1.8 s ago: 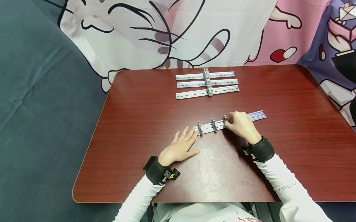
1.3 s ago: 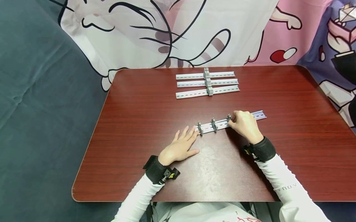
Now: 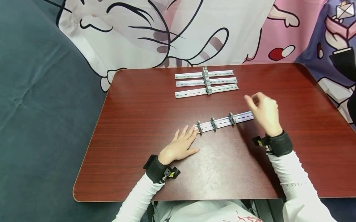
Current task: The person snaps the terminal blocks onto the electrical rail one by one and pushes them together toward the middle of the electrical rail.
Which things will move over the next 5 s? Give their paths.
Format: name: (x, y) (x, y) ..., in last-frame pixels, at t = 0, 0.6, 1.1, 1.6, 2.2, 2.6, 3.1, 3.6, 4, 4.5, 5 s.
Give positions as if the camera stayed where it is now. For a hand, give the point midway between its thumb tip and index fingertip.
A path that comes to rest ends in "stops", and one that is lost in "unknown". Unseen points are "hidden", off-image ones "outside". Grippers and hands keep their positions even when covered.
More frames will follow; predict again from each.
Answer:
gray terminal block: (214, 124) (213, 124) (213, 123) (220, 121) (227, 119) (228, 119) stops
right hand: (244, 99) (213, 122) (212, 127) (221, 125) (228, 123) (230, 123) (231, 122) (232, 122) (232, 122) (233, 123) (223, 124)

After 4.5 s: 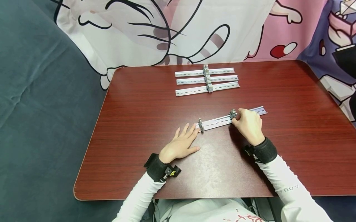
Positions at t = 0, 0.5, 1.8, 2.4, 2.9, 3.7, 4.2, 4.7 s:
gray terminal block: (201, 126) (201, 126) (203, 125) (213, 123) (216, 122) (228, 118) (230, 117) (233, 116)
right hand: (234, 121) (224, 123) (202, 129) (213, 126) (216, 125) (229, 123) (232, 122) (235, 121)

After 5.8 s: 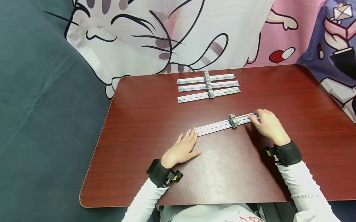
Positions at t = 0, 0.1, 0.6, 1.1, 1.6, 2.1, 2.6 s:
slotted metal DIN rail: (230, 123) (230, 123) (231, 123) (221, 120) (217, 114) (214, 108) (213, 104)
gray terminal block: (235, 120) (235, 120) (235, 120) (225, 117) (221, 111) (217, 105) (216, 102)
gray terminal block: (233, 121) (233, 121) (233, 121) (223, 117) (219, 111) (215, 105) (214, 102)
gray terminal block: (231, 121) (231, 121) (231, 121) (222, 117) (217, 112) (213, 106) (212, 103)
right hand: (246, 117) (251, 116) (247, 123) (238, 122) (231, 117) (228, 111) (228, 108)

